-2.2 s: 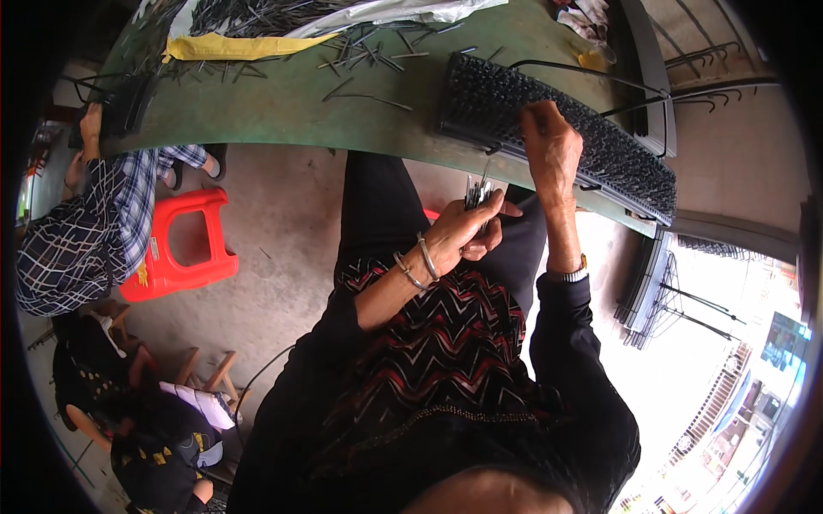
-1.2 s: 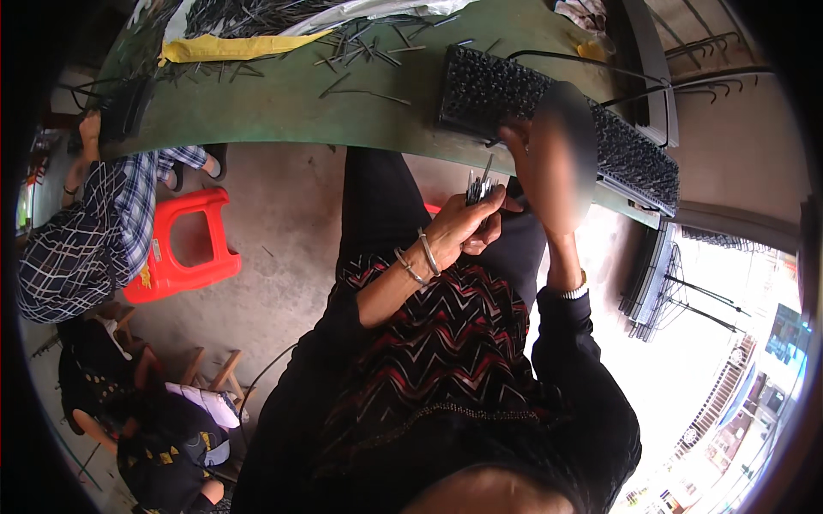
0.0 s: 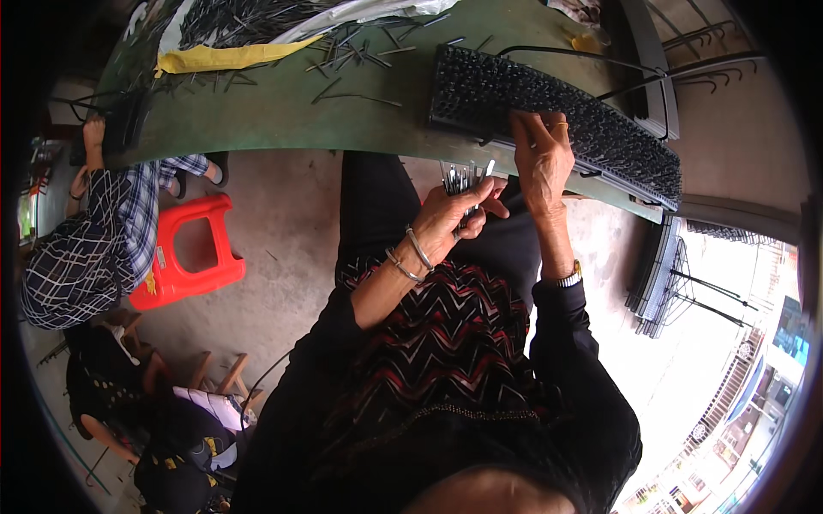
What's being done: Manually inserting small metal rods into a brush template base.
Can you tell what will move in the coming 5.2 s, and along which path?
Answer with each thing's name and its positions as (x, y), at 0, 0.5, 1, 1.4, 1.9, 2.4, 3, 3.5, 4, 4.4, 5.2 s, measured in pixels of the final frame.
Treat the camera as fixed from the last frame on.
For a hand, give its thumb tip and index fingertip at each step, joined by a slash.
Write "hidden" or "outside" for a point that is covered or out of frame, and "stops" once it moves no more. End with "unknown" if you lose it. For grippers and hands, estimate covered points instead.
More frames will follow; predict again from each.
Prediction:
bundle of small metal rods: (462, 182) (461, 183) (460, 185) (447, 183) (453, 193) (454, 194) (448, 187) stops
small metal rod: (489, 170) (485, 176) (481, 179) (489, 146) (493, 102) (488, 105) hidden hidden hidden hidden hidden
left hand: (490, 179)/(501, 187) (491, 185)/(498, 190) (492, 185)/(496, 193) (473, 169)/(490, 184) (472, 177)/(489, 190) (469, 176)/(486, 186) (468, 173)/(482, 182) (467, 175)/(475, 183) stops
right hand: (520, 121)/(521, 114) (514, 124)/(516, 118) (494, 172)/(491, 167) (519, 134)/(516, 133) (512, 96)/(513, 94) (508, 97)/(509, 95) (492, 104)/(489, 94) (493, 101)/(493, 95) (505, 96)/(504, 93) (514, 92)/(513, 88) (506, 89)/(507, 84)

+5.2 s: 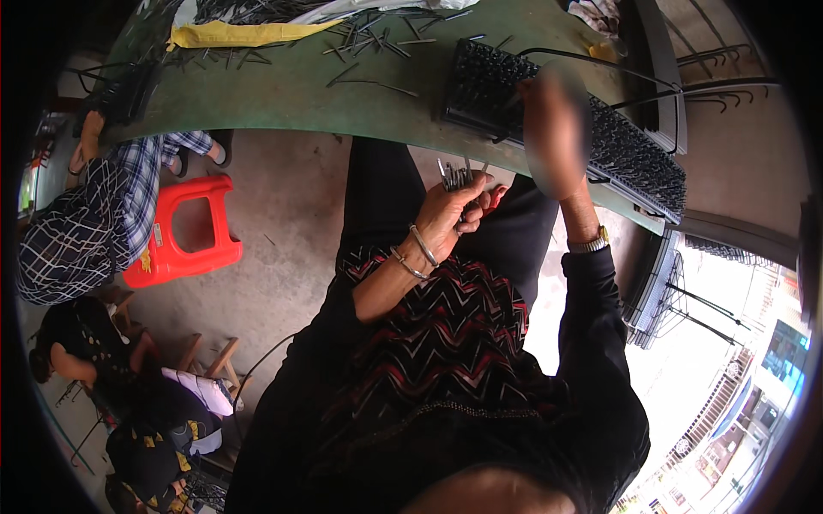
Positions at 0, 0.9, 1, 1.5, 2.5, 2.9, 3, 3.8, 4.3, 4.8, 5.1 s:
right hand: (524, 90)/(525, 85) (525, 95)/(525, 89) (527, 94)/(528, 89) (525, 94)/(526, 90) (524, 95)/(521, 92) (527, 95)/(526, 91) (523, 94)/(522, 91) (519, 107)/(521, 99) (515, 123)/(518, 111) (541, 126)/(542, 123) (522, 115)/(522, 107)

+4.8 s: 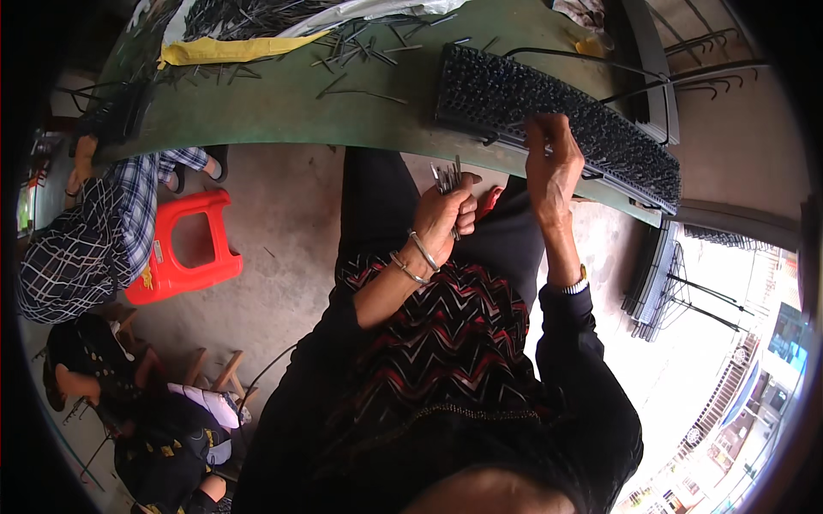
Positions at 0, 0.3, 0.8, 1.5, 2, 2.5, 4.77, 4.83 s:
small metal rod: (458, 167) (464, 168) (497, 161) hidden hidden hidden hidden hidden
small metal rod: hidden hidden (473, 170) (475, 165) (487, 145) hidden hidden hidden
left hand: (471, 176)/(479, 185) (476, 173)/(483, 183) (485, 179)/(493, 188) (476, 175)/(484, 183) (466, 167)/(478, 174) (458, 161)/(473, 169) (452, 156)/(479, 157) (449, 152)/(477, 154)
right hand: (531, 125)/(532, 122) (512, 115)/(512, 108) (513, 150)/(513, 146) (515, 119)/(518, 111) (501, 133)/(503, 130) (477, 100)/(480, 93) (491, 169)/(473, 147) (487, 188)/(463, 164)

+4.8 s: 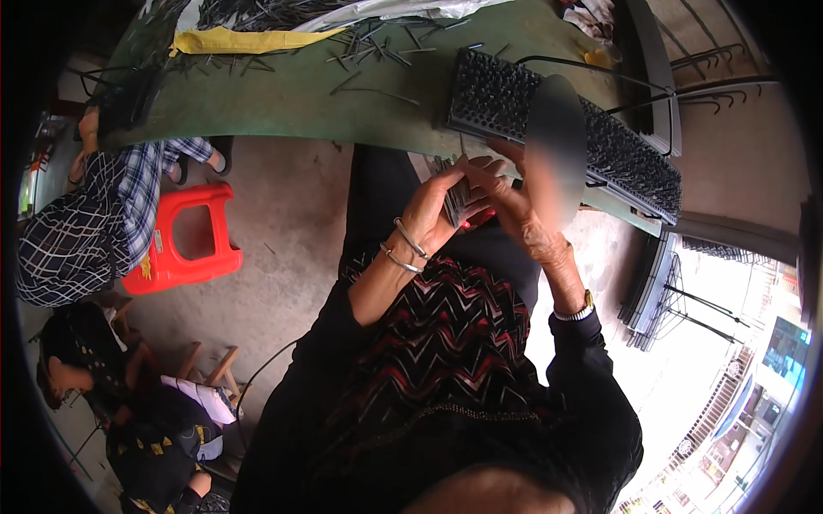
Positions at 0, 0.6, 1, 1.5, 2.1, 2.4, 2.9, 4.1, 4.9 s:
bundle of small metal rods: (455, 194) (452, 187) (453, 177) (450, 177) (453, 171) (452, 175) (454, 179) (456, 183) (454, 191)
left hand: (461, 155)/(488, 159) (459, 160)/(478, 167) (468, 162)/(486, 176) (464, 160)/(487, 170) (474, 162)/(485, 173) (474, 165)/(487, 170) (479, 163)/(489, 174) (479, 166)/(490, 174) (463, 159)/(485, 164)
right hand: (496, 192)/(475, 167) (474, 207)/(469, 183) (514, 121)/(525, 110) (502, 127)/(495, 113) (513, 144)/(515, 136) (514, 116)/(519, 111) (506, 112)/(508, 108) (534, 121)/(535, 118) (484, 206)/(469, 185)

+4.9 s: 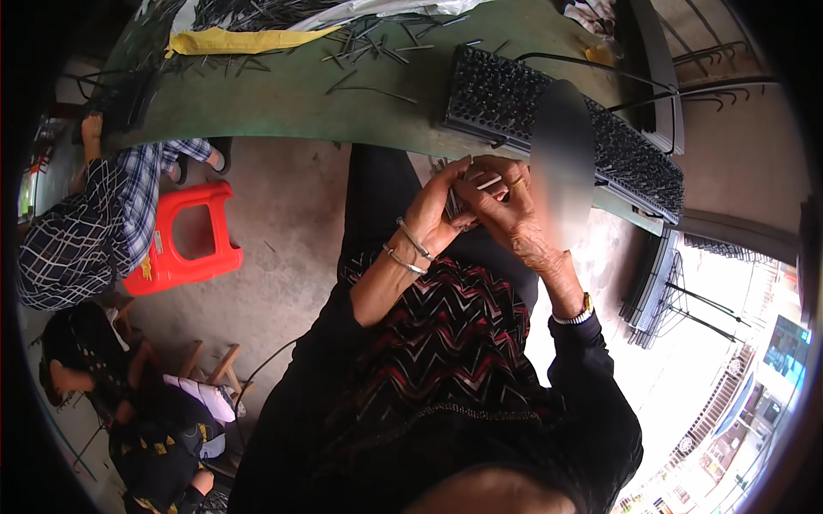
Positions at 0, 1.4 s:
bundle of small metal rods: (453, 190) (440, 170)
left hand: (462, 157)/(484, 162) (470, 164)/(474, 179)
right hand: (483, 206)/(468, 185) (487, 152)/(484, 149)

